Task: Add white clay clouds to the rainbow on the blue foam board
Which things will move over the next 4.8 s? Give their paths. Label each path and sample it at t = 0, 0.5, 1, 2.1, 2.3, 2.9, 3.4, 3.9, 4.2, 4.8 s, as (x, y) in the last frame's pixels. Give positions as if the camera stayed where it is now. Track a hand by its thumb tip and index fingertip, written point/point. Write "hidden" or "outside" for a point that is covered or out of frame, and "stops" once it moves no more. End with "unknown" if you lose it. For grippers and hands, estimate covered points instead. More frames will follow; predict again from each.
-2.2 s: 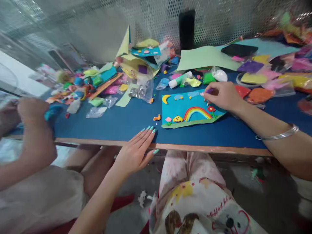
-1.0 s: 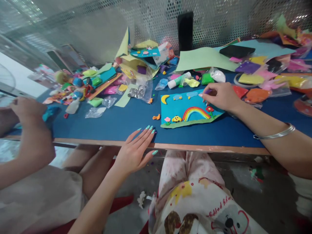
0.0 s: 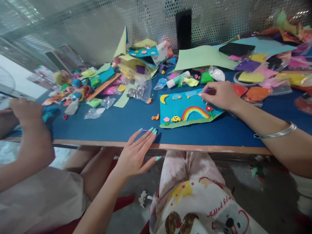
thin purple clay strip: (146, 131) (151, 128) (151, 129) (154, 126) (149, 131) (151, 130) (151, 131) (153, 130) (152, 133) (152, 128)
left hand: (156, 155)/(157, 134) (149, 143)/(152, 125) (154, 144)/(155, 128) (160, 141)/(157, 125) (157, 143)/(156, 130) (157, 143)/(156, 129) (158, 145)/(159, 130) (151, 144)/(153, 129) (146, 147)/(149, 134) (152, 140)/(151, 123)

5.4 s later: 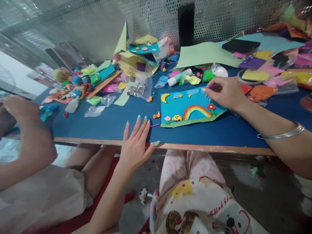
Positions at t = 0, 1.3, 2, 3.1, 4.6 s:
left hand: (156, 141)/(152, 122) (152, 143)/(151, 125) (154, 151)/(151, 128) (145, 151)/(143, 131) (152, 154)/(149, 135)

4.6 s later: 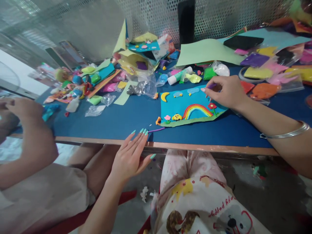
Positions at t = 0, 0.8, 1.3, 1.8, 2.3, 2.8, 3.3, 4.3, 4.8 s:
thin purple clay strip: (155, 131) (156, 127) (156, 132) (156, 138) (153, 139) (193, 94) (192, 99) (188, 100) (189, 99)
purple clay lump: (214, 86) (214, 86) (214, 85) (213, 86) (214, 84) hidden hidden (223, 81) (214, 90)
left hand: (152, 153)/(149, 134) (155, 146)/(151, 127) (152, 142)/(150, 125) (148, 140)/(152, 136) (146, 141)/(146, 141) (194, 94)/(190, 91) (198, 104)/(198, 96) (195, 92)/(196, 90) (195, 94)/(193, 90)
right hand: (204, 90)/(207, 92) (205, 90)/(207, 92) (205, 90)/(207, 91) (204, 90)/(207, 92) (204, 89)/(207, 91) (197, 92)/(200, 102) (191, 100)/(202, 110) (217, 75)/(212, 75) (206, 86)/(206, 93)

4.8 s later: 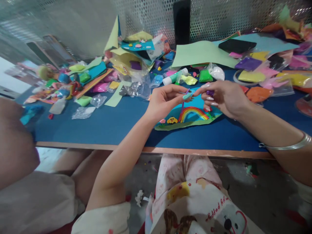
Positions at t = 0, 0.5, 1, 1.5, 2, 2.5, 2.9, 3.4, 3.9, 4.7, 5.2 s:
thin purple clay strip: (184, 102) (190, 101) (191, 97) (189, 103) (196, 127) (193, 139) (195, 141) (195, 147) (192, 144) (195, 141) (194, 144)
purple clay lump: (210, 94) (203, 103) (205, 104) hidden hidden hidden hidden hidden hidden (210, 96) (209, 97)
left hand: (190, 97)/(188, 93) (191, 95)/(191, 92) (192, 99)/(189, 95) (193, 104)/(192, 100) (187, 125)/(190, 125) (183, 151)/(193, 138) (199, 167)/(195, 139) (197, 172)/(191, 147) (192, 170)/(192, 138) (195, 174)/(197, 135) (192, 174)/(197, 138)
right hand: (202, 89)/(201, 97) (180, 110)/(190, 115) (189, 95)/(201, 106) (188, 100)/(202, 107) (194, 88)/(202, 100) (190, 96)/(200, 104) (191, 99)/(202, 103) (190, 99)/(200, 104) (191, 98)/(199, 104) (190, 100)/(198, 105) (191, 101)/(198, 105)

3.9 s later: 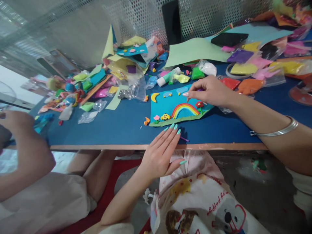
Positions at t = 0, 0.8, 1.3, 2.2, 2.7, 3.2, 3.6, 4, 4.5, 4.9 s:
thin purple clay strip: (183, 138) (186, 135) (186, 139) (184, 139) (189, 135) (186, 125) (189, 127) (184, 128) (191, 130) (189, 134)
left hand: (184, 163)/(183, 133) (187, 167)/(186, 129) (185, 167)/(188, 133) (183, 165)/(188, 129) (189, 163)/(191, 128) (197, 164)/(198, 132) (202, 167)/(202, 138) (196, 162)/(196, 139) (197, 161)/(194, 134) (189, 163)/(189, 141)

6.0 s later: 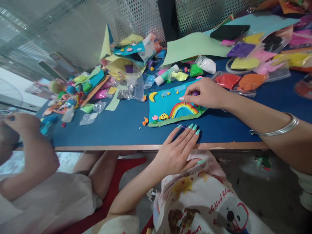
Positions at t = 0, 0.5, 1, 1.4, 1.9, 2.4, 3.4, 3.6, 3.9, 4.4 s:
thin purple clay strip: (185, 128) (183, 128) (183, 129) (182, 130) (182, 132) (183, 133) (190, 130) (191, 130) (187, 135) (187, 136)
left hand: (202, 163)/(198, 136) (199, 166)/(196, 136) (208, 172)/(202, 130) (207, 177)/(201, 133) (200, 194)/(198, 143) (204, 187)/(201, 144) (192, 158)/(185, 126) (191, 161)/(187, 127) (183, 168)/(179, 133) (183, 164)/(180, 130)

